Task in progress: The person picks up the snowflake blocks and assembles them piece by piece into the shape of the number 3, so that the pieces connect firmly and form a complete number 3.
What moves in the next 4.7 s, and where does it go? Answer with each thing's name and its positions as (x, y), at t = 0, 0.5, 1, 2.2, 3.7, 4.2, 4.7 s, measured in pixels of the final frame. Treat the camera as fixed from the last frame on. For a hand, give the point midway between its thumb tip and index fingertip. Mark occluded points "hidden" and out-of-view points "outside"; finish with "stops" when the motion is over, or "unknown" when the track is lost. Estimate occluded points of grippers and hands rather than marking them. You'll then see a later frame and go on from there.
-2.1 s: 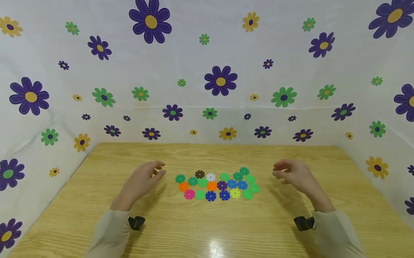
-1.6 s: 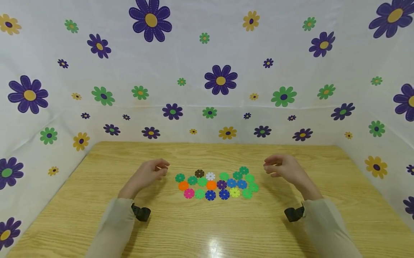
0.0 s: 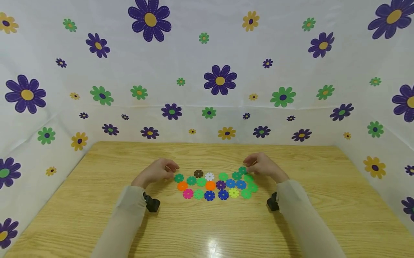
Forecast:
teal green snowflake block: (179, 178) (180, 178) (180, 177) (186, 168) (211, 181) (214, 184) (217, 184)
teal green snowflake block: (243, 170) (242, 170) (243, 169) (242, 163) (230, 181) (226, 183) (226, 184)
left hand: (179, 172) (182, 174) (182, 176) (190, 167) (212, 176) (215, 179) (217, 180)
right hand: (245, 166) (242, 169) (243, 169) (242, 161) (233, 182) (228, 183) (227, 186)

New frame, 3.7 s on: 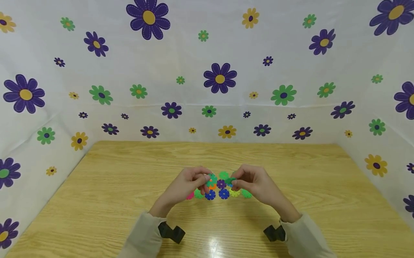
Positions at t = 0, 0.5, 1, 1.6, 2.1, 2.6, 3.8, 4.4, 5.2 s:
teal green snowflake block: (212, 180) (215, 183) (217, 184) (214, 182) (209, 180) (211, 183) (212, 188) (213, 190) (210, 192)
teal green snowflake block: (230, 181) (226, 182) (226, 183) (223, 181) (215, 177) (218, 180) (219, 183) (219, 185) hidden
light green snowflake block: (249, 178) (249, 178) (249, 178) (249, 178) (249, 178) (248, 177) (231, 180) (229, 183) (225, 185)
left hand: (212, 175) (215, 178) (217, 179) (213, 177) (211, 173) (213, 177) (216, 181) (218, 183) (219, 177)
right hand: (233, 181) (229, 182) (228, 185) (227, 182) (246, 172) (249, 176) (233, 176) (231, 179) (226, 179)

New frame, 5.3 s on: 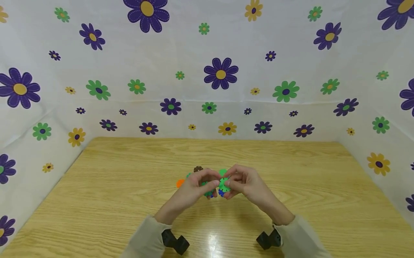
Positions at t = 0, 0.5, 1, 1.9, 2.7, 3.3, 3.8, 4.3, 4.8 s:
teal green snowflake block: (208, 192) (205, 196) (204, 197) (202, 195) (202, 197) (201, 200) (201, 200) (199, 201) (198, 197)
light green snowflake block: (224, 185) (220, 184) (217, 182) (215, 179) (216, 185) (216, 190) (215, 190) (213, 194) (213, 184)
light green snowflake block: (254, 185) (254, 185) (254, 185) (245, 172) (228, 181) (226, 183) (223, 184) (223, 189) (222, 184)
left hand: (221, 178) (219, 179) (216, 178) (215, 177) (216, 181) (217, 184) (216, 183) (213, 186) (213, 179)
right hand: (225, 179) (237, 173) (252, 180) (245, 172) (230, 181) (228, 183) (226, 184) stops

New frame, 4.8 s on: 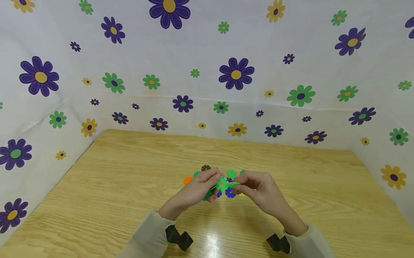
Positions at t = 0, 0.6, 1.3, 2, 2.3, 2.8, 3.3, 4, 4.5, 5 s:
teal green snowflake block: (208, 196) (205, 197) (202, 198) (205, 199) (206, 201) (204, 202) (204, 202) (204, 201) (204, 202) (205, 206)
light green snowflake block: (223, 184) (222, 182) (217, 184) (217, 183) (215, 183) (214, 184) (214, 184) (216, 185) stops
light blue snowflake block: hidden hidden (249, 182) (252, 185) (252, 187) (249, 188) (249, 191) (239, 182) (236, 186) (235, 191)
left hand: (223, 178) (223, 176) (222, 178) (224, 178) (225, 180) (227, 182) (228, 180) (227, 180) (226, 181) (227, 186)
right hand: (234, 186) (232, 187) (245, 181) (256, 190) (253, 187) (248, 188) (249, 189) (240, 177) (237, 182) (236, 187)

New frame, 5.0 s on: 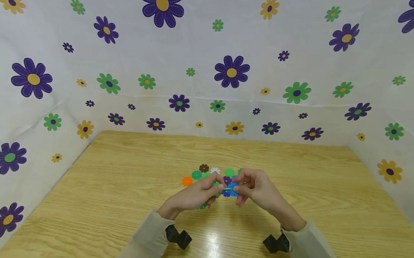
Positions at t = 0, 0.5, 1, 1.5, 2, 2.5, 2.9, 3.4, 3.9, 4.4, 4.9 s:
teal green snowflake block: (202, 206) (203, 202) (204, 206) (204, 208) (216, 216) (215, 220) (212, 222) (216, 220) (219, 217) (219, 218) (212, 222)
light green snowflake block: (215, 186) (209, 185) (208, 189) (207, 190) (212, 195) (213, 197) (212, 199) (213, 198) (209, 199) (209, 200) (206, 201)
light green snowflake block: (227, 188) (223, 186) (218, 184) (214, 182) (216, 184) (218, 188) (217, 189) (217, 188) (209, 189) (208, 190) hidden
light blue snowflake block: (233, 189) (226, 173) (223, 175) (221, 175) (220, 177) (224, 180) (223, 182) (222, 181) (214, 180) stops
light green snowflake block: (255, 197) (255, 197) (255, 197) (255, 193) (241, 177) (237, 177) (233, 179) (234, 177) (222, 174) (224, 175) (227, 176)
yellow snowflake block: (238, 191) (238, 191) (238, 191) (238, 191) (238, 191) (238, 191) (238, 191) (238, 191) (239, 192) (241, 195) (248, 196)
left hand: (225, 185) (218, 176) (222, 174) (217, 177) (220, 177) (224, 180) (223, 181) (223, 178) (220, 173) (224, 172) (223, 175)
right hand: (234, 185) (251, 186) (254, 197) (253, 192) (241, 177) (238, 178) (235, 181) (236, 179) (241, 193) (243, 194) (248, 193)

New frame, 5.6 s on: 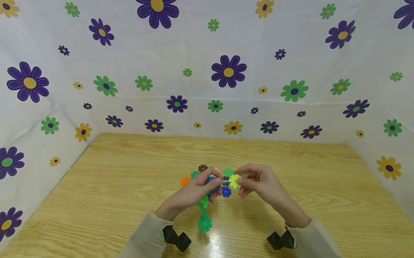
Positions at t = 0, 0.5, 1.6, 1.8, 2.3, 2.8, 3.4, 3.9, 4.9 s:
teal green snowflake block: (205, 224) (203, 224) (196, 228) (193, 231) (201, 222) (192, 206) (198, 221) (218, 231) (223, 227)
teal green snowflake block: (204, 213) (202, 214) (197, 218) (196, 220) (201, 212) (195, 198) (198, 210) (213, 223) (215, 220)
light green snowflake block: (202, 203) (202, 205) (199, 209) (199, 212) (202, 204) (201, 189) (199, 199) (207, 214) (208, 212)
light green snowflake block: hidden hidden hidden hidden hidden (207, 182) (208, 193) (209, 203) (206, 201)
light blue snowflake block: (212, 184) (212, 185) (213, 190) (216, 195) (212, 186) (214, 176) (210, 183) (210, 196) (209, 192)
light green snowflake block: (224, 181) (223, 183) (224, 188) (227, 194) (225, 186) (222, 180) (222, 181) (218, 190) (212, 183)
yellow snowflake block: (235, 181) (233, 185) (232, 190) (234, 195) (232, 187) (231, 184) (229, 182) (226, 182) (219, 176)
left hand: (222, 179) (223, 180) (222, 186) (224, 190) (223, 181) (216, 172) (222, 181) (223, 180) (216, 176)
right hand: (236, 176) (235, 181) (234, 186) (234, 189) (233, 181) (233, 179) (233, 176) (236, 178) (238, 180)

